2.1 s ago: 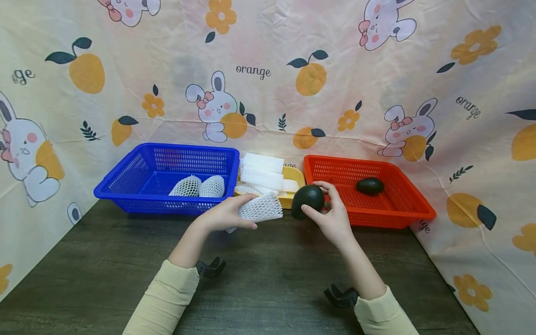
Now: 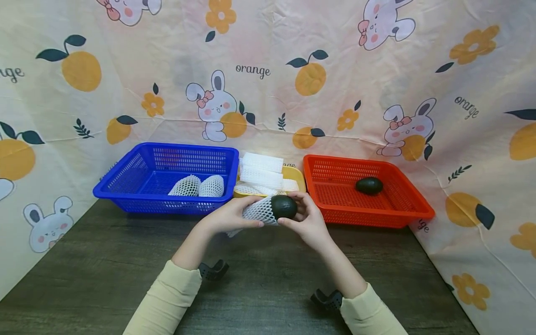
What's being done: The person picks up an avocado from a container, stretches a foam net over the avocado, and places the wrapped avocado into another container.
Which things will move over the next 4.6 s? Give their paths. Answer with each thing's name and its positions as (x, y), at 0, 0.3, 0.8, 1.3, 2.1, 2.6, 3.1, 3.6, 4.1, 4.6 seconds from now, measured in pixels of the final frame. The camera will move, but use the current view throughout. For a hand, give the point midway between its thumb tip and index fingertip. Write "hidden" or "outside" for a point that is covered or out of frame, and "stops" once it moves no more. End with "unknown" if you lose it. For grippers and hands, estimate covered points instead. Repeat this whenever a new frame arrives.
dark green avocado: (279, 207) (277, 209) (272, 205) (267, 206) (261, 212) (261, 214) (261, 215) (266, 216) stops
white foam net sleeve: (260, 211) (259, 211) (259, 207) (259, 207) (261, 212) (262, 214) (263, 214) (268, 216) stops
left hand: (265, 212) (265, 211) (264, 207) (264, 208) (267, 213) (269, 216) (269, 217) (271, 216) (272, 214) (276, 215)
right hand: (282, 207) (282, 210) (282, 205) (279, 211) (272, 215) (272, 217) (277, 212) (271, 214) (270, 218) (275, 214)

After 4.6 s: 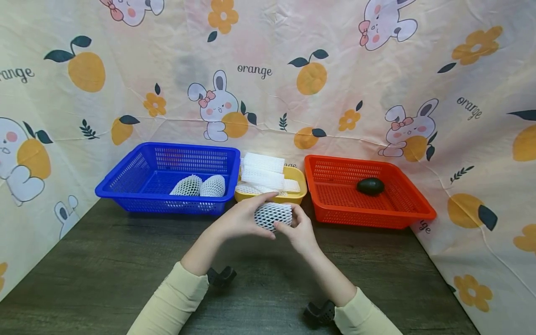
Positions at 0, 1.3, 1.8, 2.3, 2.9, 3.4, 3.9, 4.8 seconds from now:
dark green avocado: (271, 217) (273, 206) (274, 205) (273, 204) (272, 206) (272, 208) stops
white foam net sleeve: (273, 217) (273, 205) (273, 204) (273, 203) (273, 205) (274, 207) (274, 207) (274, 211)
left hand: (277, 215) (264, 202) (262, 200) (263, 201) (268, 205) (269, 207) (269, 208) (267, 213)
right hand: (277, 214) (288, 206) (288, 207) (288, 207) (288, 204) (287, 205) (287, 205) (281, 209)

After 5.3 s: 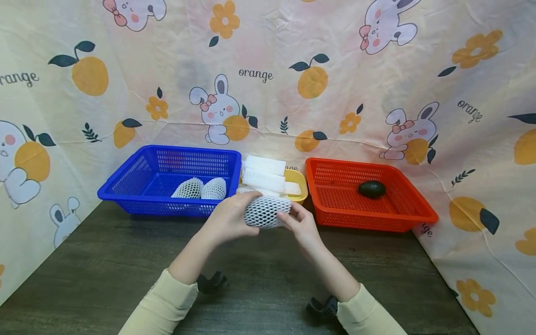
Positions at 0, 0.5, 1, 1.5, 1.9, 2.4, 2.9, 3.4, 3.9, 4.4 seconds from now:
dark green avocado: (264, 212) (244, 203) (218, 193) (195, 187) (182, 179) (169, 170) (166, 167) (162, 171) (164, 175) (170, 179)
white foam net sleeve: (267, 212) (248, 202) (223, 192) (199, 186) (187, 177) (173, 169) (168, 166) (165, 171) (166, 174) (173, 178)
left hand: (261, 213) (241, 205) (215, 196) (193, 190) (178, 182) (164, 173) (159, 170) (154, 174) (152, 175) (159, 179)
right hand: (277, 209) (283, 202) stops

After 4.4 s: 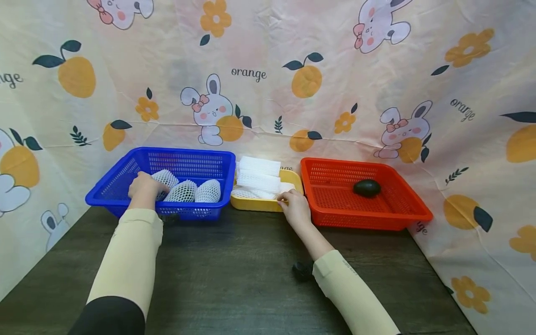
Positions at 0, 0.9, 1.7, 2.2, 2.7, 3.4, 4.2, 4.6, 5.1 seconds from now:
white foam net sleeve: (165, 181) (164, 188) (165, 188) (159, 190) stops
right hand: (277, 202) (277, 202) (277, 202) (277, 202) (277, 203) (277, 204) (306, 188) (329, 184) (351, 186)

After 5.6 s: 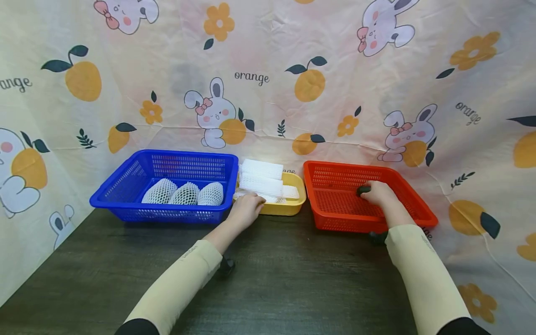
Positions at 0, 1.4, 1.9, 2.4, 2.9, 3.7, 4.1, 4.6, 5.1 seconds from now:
dark green avocado: (365, 192) (367, 192) (365, 193) (366, 193) (367, 194) (366, 197) (367, 197) (367, 188) (356, 178)
right hand: (364, 190) (369, 194) (367, 194) (370, 198) (371, 198) (370, 197) (370, 202) (369, 190) (356, 181)

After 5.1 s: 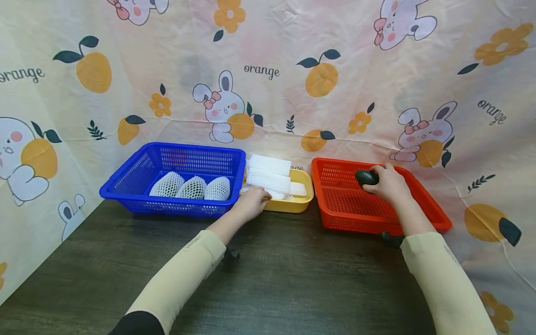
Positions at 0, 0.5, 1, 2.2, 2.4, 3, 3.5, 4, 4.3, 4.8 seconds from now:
dark green avocado: (368, 178) (352, 178) (332, 202) (295, 255) (295, 255) (295, 255) (295, 251) (296, 241) stops
left hand: (270, 201) (270, 201) (268, 200) (269, 200) (268, 200) (270, 199) (271, 194) (266, 182) (262, 179) (258, 176)
right hand: (366, 181) (350, 180) (328, 204) (293, 258) (293, 258) (292, 256) (291, 253) (291, 242) (293, 240) (293, 238)

